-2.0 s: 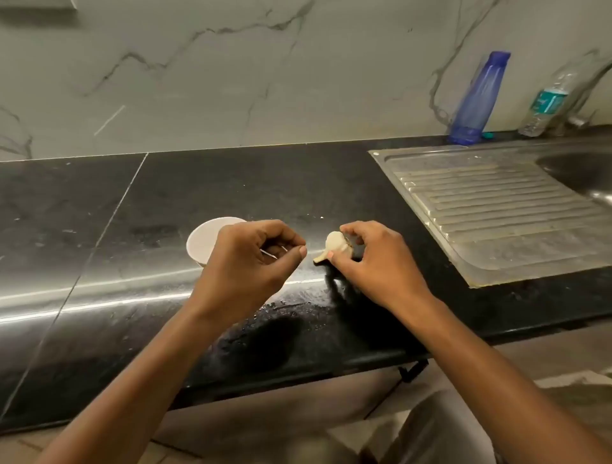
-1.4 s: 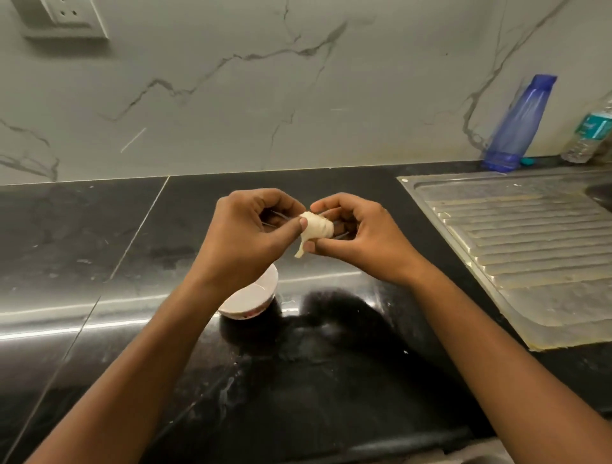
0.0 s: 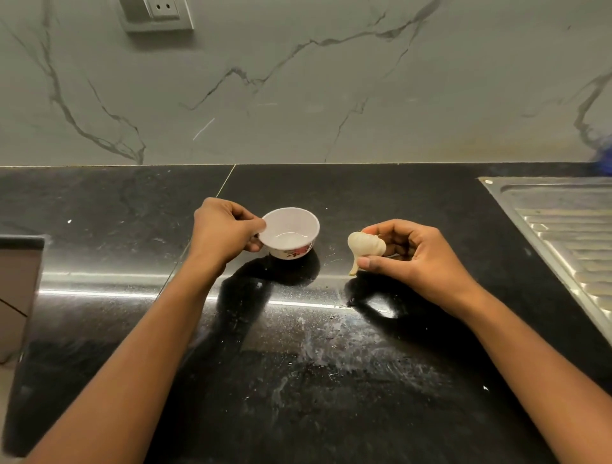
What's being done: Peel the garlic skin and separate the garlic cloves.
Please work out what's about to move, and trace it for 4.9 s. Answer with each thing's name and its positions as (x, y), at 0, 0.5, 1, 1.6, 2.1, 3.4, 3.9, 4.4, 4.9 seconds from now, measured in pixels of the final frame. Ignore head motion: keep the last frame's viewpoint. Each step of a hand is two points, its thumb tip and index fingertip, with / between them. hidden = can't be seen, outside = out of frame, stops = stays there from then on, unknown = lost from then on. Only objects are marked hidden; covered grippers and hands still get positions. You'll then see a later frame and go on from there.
garlic bulb: (365, 245) (370, 244) (388, 243) (373, 255) (366, 259) (369, 267) stops
left hand: (260, 229)/(259, 230) (259, 212)/(254, 220) (386, 262)/(377, 246) (375, 260)/(375, 249) (373, 258)/(376, 255) (368, 255)/(373, 262) (374, 254)/(374, 255) (377, 266)/(380, 265) (370, 259)/(374, 258)
right hand: (362, 265)/(365, 235) (368, 264)/(370, 234) (386, 263)/(386, 233) (380, 261)/(368, 241) (371, 266)/(359, 254) (377, 264)/(362, 249) (375, 280)/(374, 258) (386, 271)/(373, 263) (405, 242)/(385, 234)

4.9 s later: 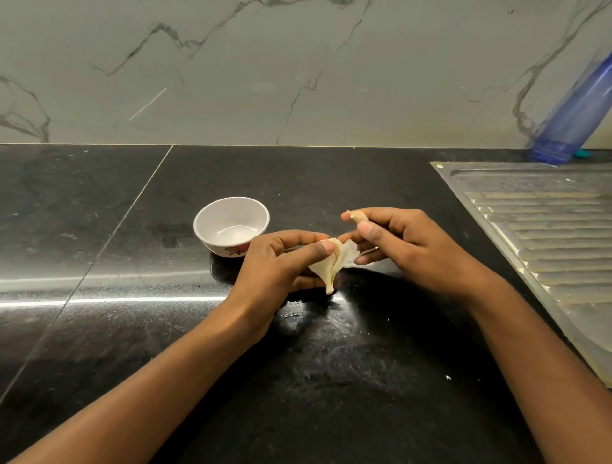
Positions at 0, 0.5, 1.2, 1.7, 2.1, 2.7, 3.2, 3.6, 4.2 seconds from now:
garlic bulb: (331, 259) (323, 253) (330, 253) (338, 256) (326, 253) (324, 248) (323, 243) stops
garlic clove: (359, 217) (360, 260) (348, 290) stops
garlic clove: hidden hidden hidden (342, 229) (353, 239) (356, 273) stops
left hand: (328, 248)/(333, 246) (318, 243)/(324, 243) (325, 241)/(332, 237) (329, 246)/(341, 239) (314, 241)/(328, 237) (313, 234)/(324, 231) (311, 224)/(324, 223) (313, 224)/(323, 221) (309, 225)/(319, 221)
right hand: (364, 227)/(344, 219) (357, 267)/(344, 254) (340, 256)/(331, 236) (353, 234)/(340, 238) (363, 243)/(366, 255) (366, 244)/(373, 258) (348, 257)/(337, 252) (341, 253)/(329, 240) (345, 242)/(335, 227)

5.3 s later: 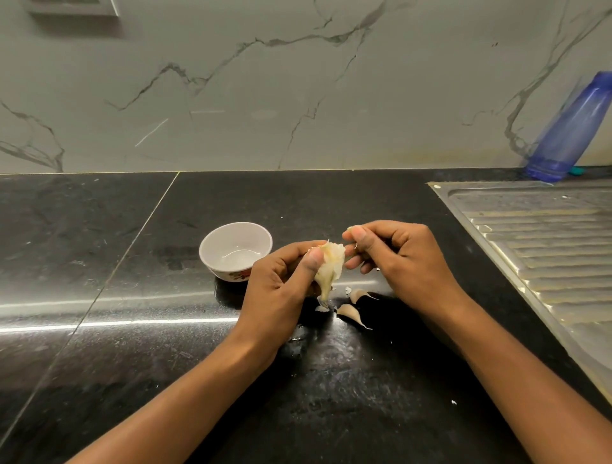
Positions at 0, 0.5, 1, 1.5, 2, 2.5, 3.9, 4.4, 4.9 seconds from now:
garlic bulb: (329, 264) (321, 258) (321, 259) (329, 263) (334, 264) (342, 268) (353, 248) (339, 260) (338, 267)
garlic clove: (350, 313) (350, 313) (346, 312) (365, 303) stops
garlic clove: (353, 230) (356, 294) (364, 290) stops
garlic clove: hidden hidden hidden hidden hidden (318, 259) (377, 325) stops
left hand: (317, 253)/(329, 246) (307, 246)/(319, 242) (306, 248)/(316, 242) (316, 255)/(325, 246) (331, 271)/(333, 248) (319, 261)/(337, 255) (324, 280)/(335, 260) (337, 266)/(339, 250) (330, 265)/(342, 259)
right hand: (357, 234)/(347, 241) (362, 295)/(358, 285) (343, 312)/(341, 302) (350, 260)/(344, 254) (347, 260)/(336, 243) (351, 265)/(339, 252) (366, 240)/(356, 231) (354, 259)/(340, 245) (349, 266)/(337, 253)

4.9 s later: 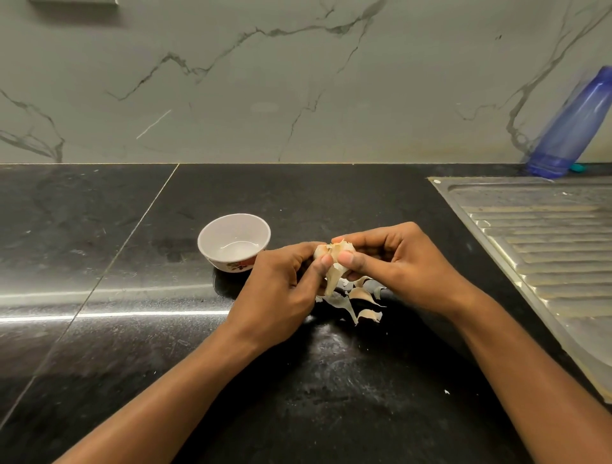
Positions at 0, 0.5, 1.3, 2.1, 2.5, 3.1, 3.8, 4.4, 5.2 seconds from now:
garlic bulb: (336, 258) (344, 251) (359, 234) (338, 254) (339, 257) (354, 241) (361, 229) (345, 250) (343, 263)
garlic clove: hidden (323, 243) (359, 296) (356, 301) stops
garlic clove: hidden hidden hidden hidden hidden (322, 242) (343, 301) (348, 312) (348, 312)
left hand: (327, 256)/(340, 251) (325, 249)/(339, 241) (361, 306)/(365, 277) (336, 258)/(333, 245) (326, 251)/(336, 241) (326, 249)/(334, 241) (368, 308)/(367, 291) (335, 254)/(326, 235) (326, 256)/(338, 248)
right hand: (346, 258)/(334, 245) (357, 248)/(342, 231) (371, 226)/(362, 216) (352, 249)/(336, 234) (353, 250)/(336, 235) (368, 233)/(352, 222) (372, 219)/(361, 212) (356, 242)/(339, 229) (352, 257)/(340, 244)

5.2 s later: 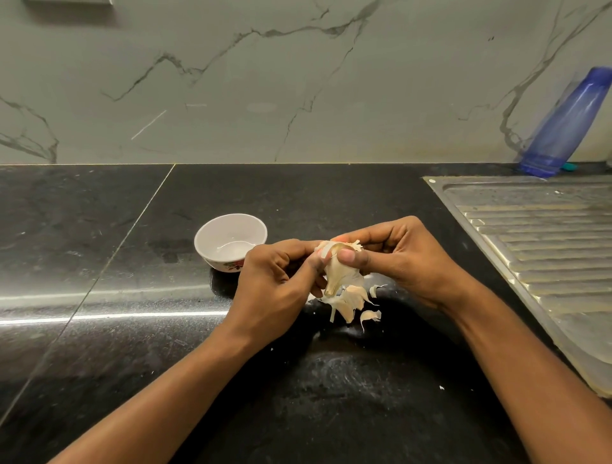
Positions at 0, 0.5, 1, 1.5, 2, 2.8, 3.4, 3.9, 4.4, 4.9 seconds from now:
garlic bulb: (339, 262) (347, 271) (359, 242) (383, 212) (378, 215) (345, 258) (356, 245) (364, 234) (352, 239) (339, 255)
garlic clove with stem strip: hidden hidden (330, 243) (349, 284) (350, 349) (337, 341) stops
garlic clove: hidden hidden hidden hidden hidden hidden (329, 245) (360, 304) (359, 317) (359, 317)
left hand: (322, 255)/(334, 247) (327, 261)/(341, 252) (320, 245)/(328, 244) (349, 290)/(352, 287) (355, 306)/(354, 300) (332, 262)/(329, 253) (324, 253)/(328, 251) (363, 306)/(363, 284) (336, 255)/(326, 245) (334, 264)/(330, 244)
right hand: (348, 256)/(336, 243) (356, 263)/(342, 249) (366, 231)/(352, 228) (392, 201)/(383, 204) (386, 204)/(377, 207) (347, 252)/(330, 241) (359, 236)/(344, 227) (367, 223)/(358, 216) (359, 236)/(348, 216) (351, 249)/(333, 234)

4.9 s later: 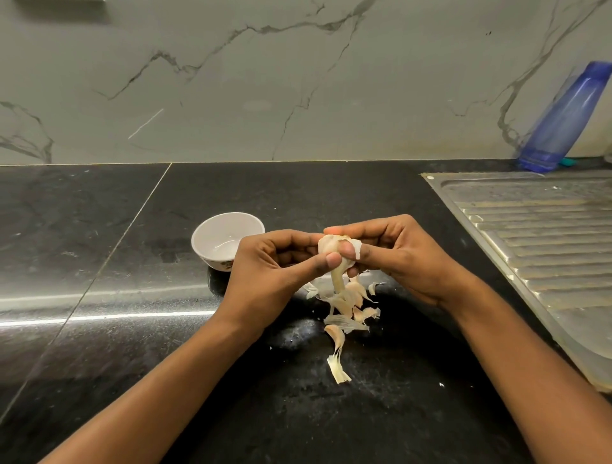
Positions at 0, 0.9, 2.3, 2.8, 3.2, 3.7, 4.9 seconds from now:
garlic bulb: (338, 253) (328, 244) (325, 248) (323, 251) (324, 254) (318, 245) (346, 238)
left hand: (332, 262)/(328, 242) (312, 246)/(318, 234) (317, 238)/(339, 248) (313, 240)/(338, 251) (316, 244)/(339, 260) (310, 232)/(323, 243) (339, 290)/(326, 279)
right hand: (349, 247)/(331, 232) (346, 248)/(332, 223) (330, 264)/(333, 236) (324, 270)/(327, 239) (325, 268)/(329, 245) (333, 249)/(325, 229) (360, 249)/(347, 223)

